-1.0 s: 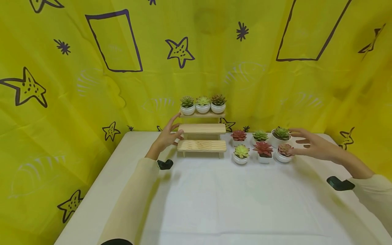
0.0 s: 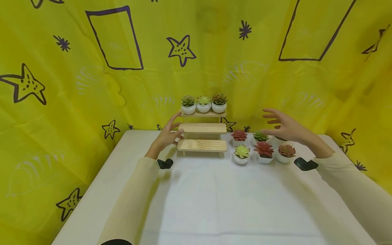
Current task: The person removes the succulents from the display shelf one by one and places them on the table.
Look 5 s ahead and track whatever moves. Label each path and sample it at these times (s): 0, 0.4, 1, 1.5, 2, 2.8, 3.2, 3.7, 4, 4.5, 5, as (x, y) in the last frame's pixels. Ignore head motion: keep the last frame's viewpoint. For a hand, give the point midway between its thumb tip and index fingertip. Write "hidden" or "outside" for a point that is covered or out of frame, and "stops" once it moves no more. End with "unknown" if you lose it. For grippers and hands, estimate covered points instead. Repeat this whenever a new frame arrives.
red-tipped green succulent in round white pot: (219, 103) (219, 103) (219, 103) (219, 103) (219, 104) (219, 103) (219, 103) (220, 103) (221, 102) (222, 103) (228, 112)
right hand: (265, 121) (253, 116) (236, 110) (228, 104) (224, 103) (224, 103) (223, 104) (224, 104) (225, 102) (226, 104) (232, 112)

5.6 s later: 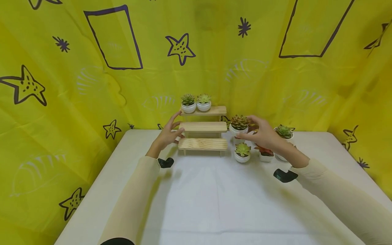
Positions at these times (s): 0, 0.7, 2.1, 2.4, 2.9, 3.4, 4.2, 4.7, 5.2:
red-tipped green succulent in round white pot: (239, 126) (245, 145) (244, 170) stops
right hand: (244, 126) (249, 145) (248, 171) (249, 171) (249, 171) (250, 170) (260, 154) (255, 141) (244, 127)

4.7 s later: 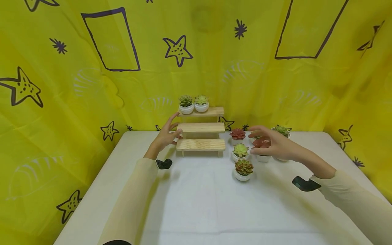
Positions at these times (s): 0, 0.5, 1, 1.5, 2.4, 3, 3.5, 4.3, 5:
right hand: (252, 141) (242, 127) (231, 117) (222, 110) (210, 105) (205, 106) stops

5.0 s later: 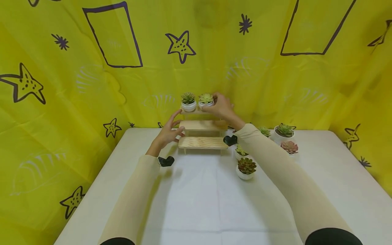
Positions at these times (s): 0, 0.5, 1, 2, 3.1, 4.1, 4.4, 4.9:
pale lime succulent in round white pot: (206, 102) (211, 102) (218, 108) (247, 130) (269, 156) (269, 167) (272, 168) (272, 169)
right hand: (209, 104) (215, 104) (222, 109) (251, 132) (274, 156) (274, 169) stops

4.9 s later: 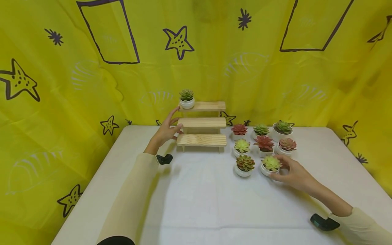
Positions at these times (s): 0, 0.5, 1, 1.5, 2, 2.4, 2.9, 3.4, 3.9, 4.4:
right hand: (274, 167) (274, 167) (275, 164) (279, 152) (268, 141) (252, 128) (230, 117) (215, 112) (203, 103) (196, 100)

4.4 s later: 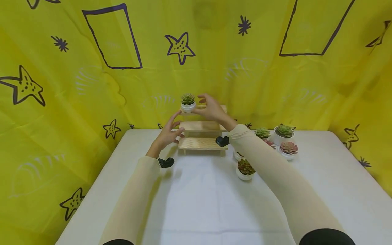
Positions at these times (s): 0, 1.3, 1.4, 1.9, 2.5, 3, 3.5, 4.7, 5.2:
dark green succulent in round white pot: (188, 103) (189, 103) (189, 103) (189, 103) (196, 101) (208, 104) (217, 111) (266, 135) (290, 143)
right hand: (197, 104) (191, 104) (191, 104) (192, 104) (200, 102) (211, 107) (221, 113) (272, 135) (294, 142)

